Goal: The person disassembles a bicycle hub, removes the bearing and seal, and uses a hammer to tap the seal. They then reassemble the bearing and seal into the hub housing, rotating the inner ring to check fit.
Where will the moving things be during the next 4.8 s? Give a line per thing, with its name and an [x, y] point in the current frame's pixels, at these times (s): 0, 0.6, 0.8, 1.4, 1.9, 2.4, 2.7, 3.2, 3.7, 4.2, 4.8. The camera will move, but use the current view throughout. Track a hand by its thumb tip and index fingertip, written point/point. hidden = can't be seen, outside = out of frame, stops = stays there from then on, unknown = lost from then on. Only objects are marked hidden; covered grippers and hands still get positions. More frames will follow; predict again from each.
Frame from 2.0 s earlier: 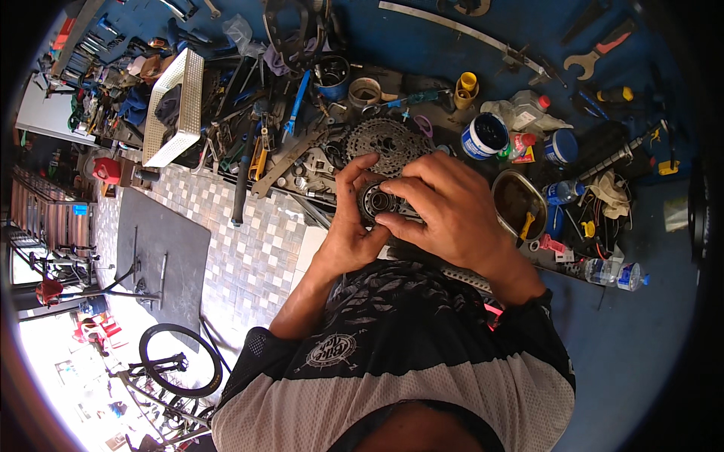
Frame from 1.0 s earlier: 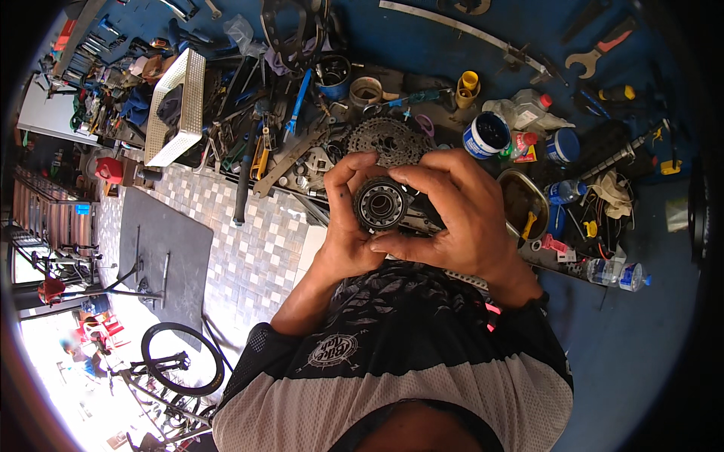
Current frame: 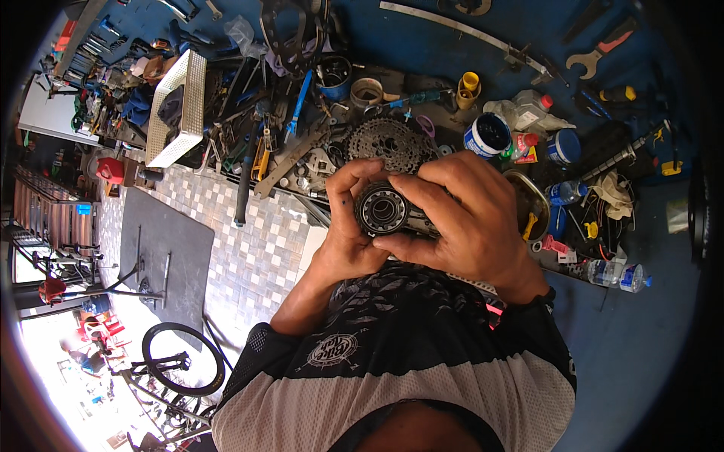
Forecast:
black bicycle hub body with ball bearing: [382, 210] [382, 205] [382, 200] [367, 189] [391, 174] [421, 175] [435, 169] [447, 165] [461, 150] [483, 146] [445, 175]
left hand: [404, 233]/[367, 163] [398, 227]/[362, 156] [391, 218]/[358, 146] [368, 228]/[370, 140] [392, 213]/[385, 137] [410, 208]/[412, 128] [423, 198]/[435, 136] [431, 177]/[439, 151] [437, 149]/[444, 138] [427, 149]/[433, 132] [430, 195]/[445, 145]
right hand: [387, 241]/[403, 179] [392, 243]/[404, 169] [410, 226]/[405, 163] [413, 214]/[408, 165] [414, 206]/[418, 150] [432, 201]/[428, 151] [444, 192]/[447, 150] [449, 192]/[454, 149] [457, 170]/[470, 135] [476, 162]/[492, 135] [448, 195]/[454, 153]

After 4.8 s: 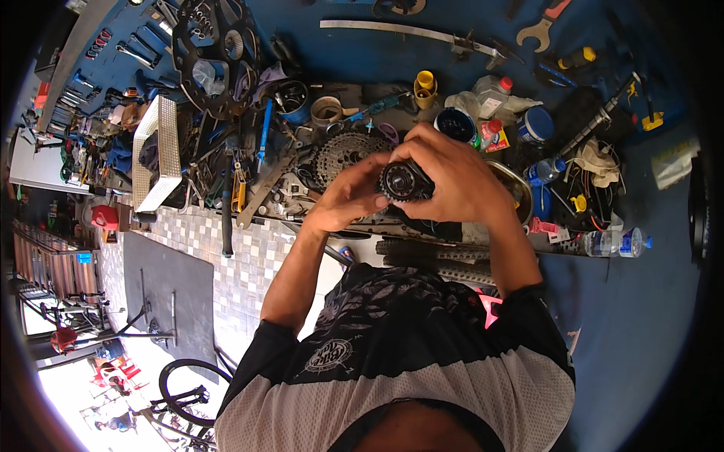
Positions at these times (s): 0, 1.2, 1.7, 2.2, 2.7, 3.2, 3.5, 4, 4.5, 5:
black bicycle hub body with ball bearing: [399, 181] [350, 157] [347, 167] [324, 199] [322, 198] [339, 189] stops
pale notched seal ring: hidden hidden hidden hidden [391, 156] [410, 153] [409, 147] [412, 147] [404, 164] [397, 214]
left hand: [387, 203]/[397, 151] [328, 169]/[357, 127] [333, 176]/[353, 141] [312, 207]/[327, 176] [310, 207]/[325, 174] [325, 200]/[343, 164] [325, 201]/[343, 164] [326, 200]/[345, 164] [326, 202]/[345, 165] [329, 205]/[347, 165]
right hand: [406, 200]/[404, 158] [464, 123]/[456, 102] [461, 127]/[454, 113] [401, 167]/[402, 163] [397, 163]/[399, 160] [437, 165]/[423, 160] [438, 159]/[424, 157] [444, 159]/[429, 156] [422, 189]/[416, 172] [403, 225]/[408, 204]

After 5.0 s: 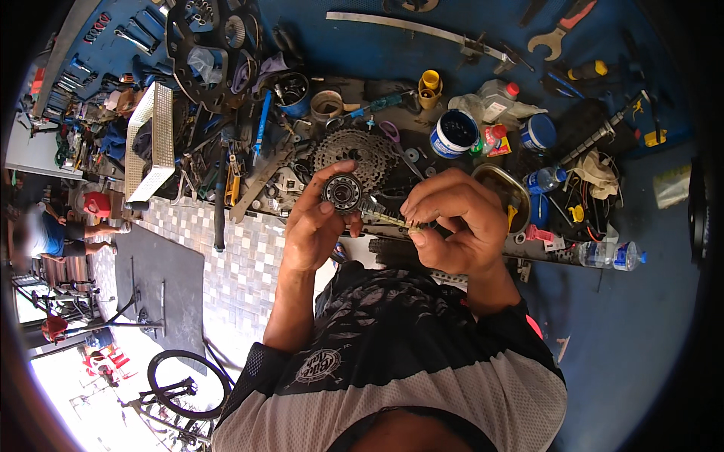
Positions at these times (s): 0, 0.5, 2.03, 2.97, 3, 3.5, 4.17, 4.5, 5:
black bicycle hub body with ball bearing: [343, 192] [343, 193] [342, 199] [347, 202] [347, 202] [346, 199] [340, 214] [343, 213] [352, 203]
pale notched seal ring: [402, 223] [375, 253] [402, 175] [404, 186] [404, 185] [396, 158] [399, 175] stops
left hand: [328, 207]/[348, 164] [329, 207]/[351, 163] [327, 213]/[347, 169] [330, 217]/[349, 172] [330, 217]/[350, 172] [328, 216]/[350, 167] [318, 236]/[347, 172] [332, 242]/[348, 176] [348, 228]/[348, 165]
right hand: [407, 234]/[414, 213] [400, 255]/[400, 259] [431, 189]/[420, 174] [427, 196]/[418, 181] [428, 196]/[419, 181] [419, 165]/[411, 158] [406, 174]/[410, 166] [421, 160]/[415, 151] [408, 168]/[398, 151]

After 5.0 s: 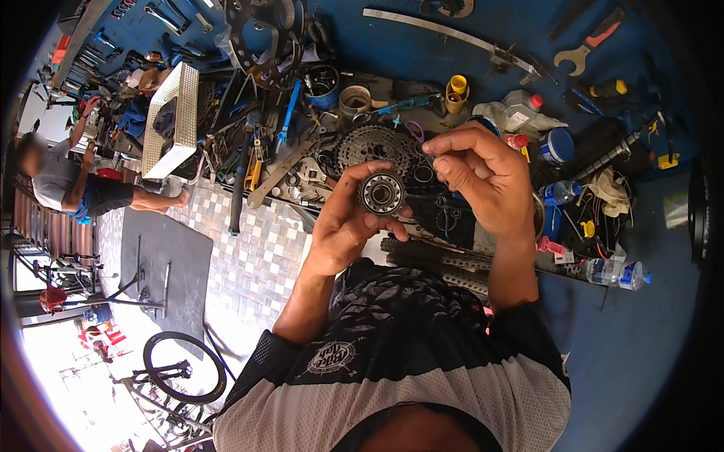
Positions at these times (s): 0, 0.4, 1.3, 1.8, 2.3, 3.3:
thin wire retaining clip: [428, 157] [407, 166] [405, 176] [395, 182] [389, 180] [401, 183]
right hand: [440, 164]/[431, 147] [422, 172]/[411, 154] [416, 178]/[419, 164] [409, 185]/[409, 171] [402, 186]/[397, 167] [416, 187]/[403, 149]

